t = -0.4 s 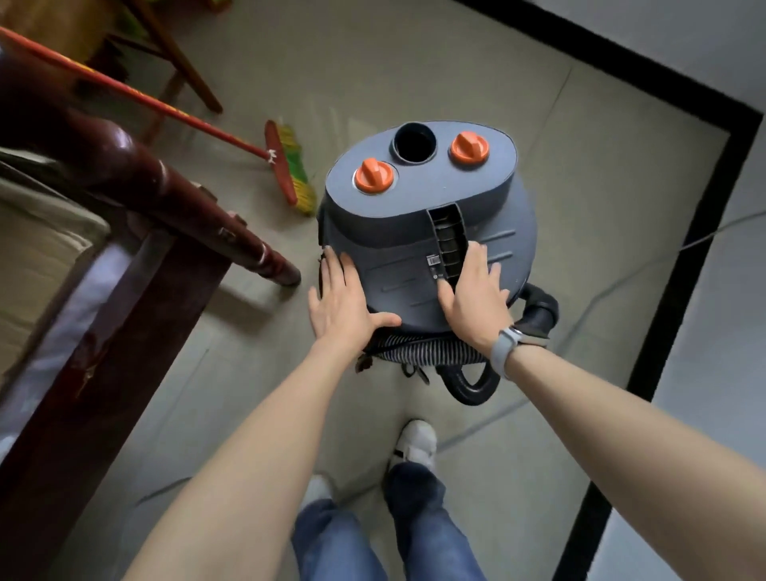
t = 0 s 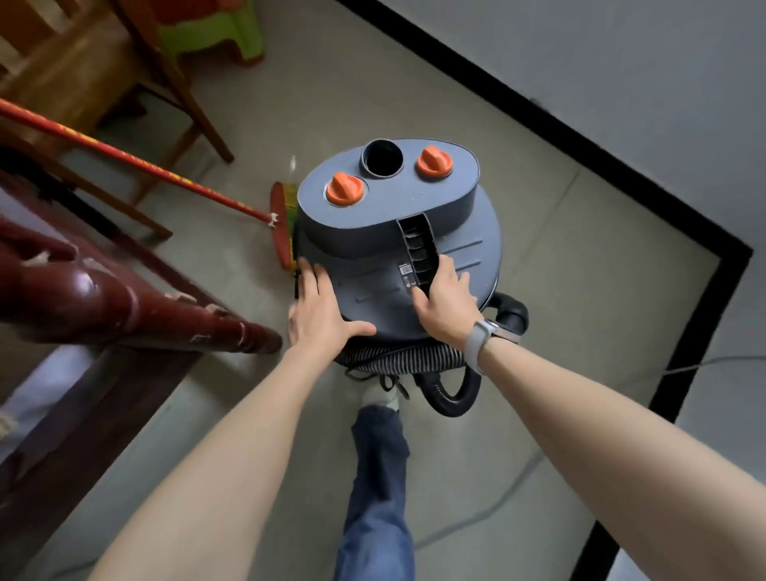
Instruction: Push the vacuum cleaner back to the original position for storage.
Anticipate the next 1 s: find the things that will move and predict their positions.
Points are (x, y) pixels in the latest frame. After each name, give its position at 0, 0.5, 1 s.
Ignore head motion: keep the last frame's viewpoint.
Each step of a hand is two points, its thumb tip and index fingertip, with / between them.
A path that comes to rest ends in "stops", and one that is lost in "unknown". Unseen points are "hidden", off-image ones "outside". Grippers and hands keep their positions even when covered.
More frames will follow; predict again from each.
gray vacuum cleaner with orange knobs: (399, 255) (349, 76) outside
left hand: (377, 325)/(316, 257) (335, 143)/(275, 86) outside
right hand: (417, 287)/(440, 258) (366, 98)/(382, 87) outside

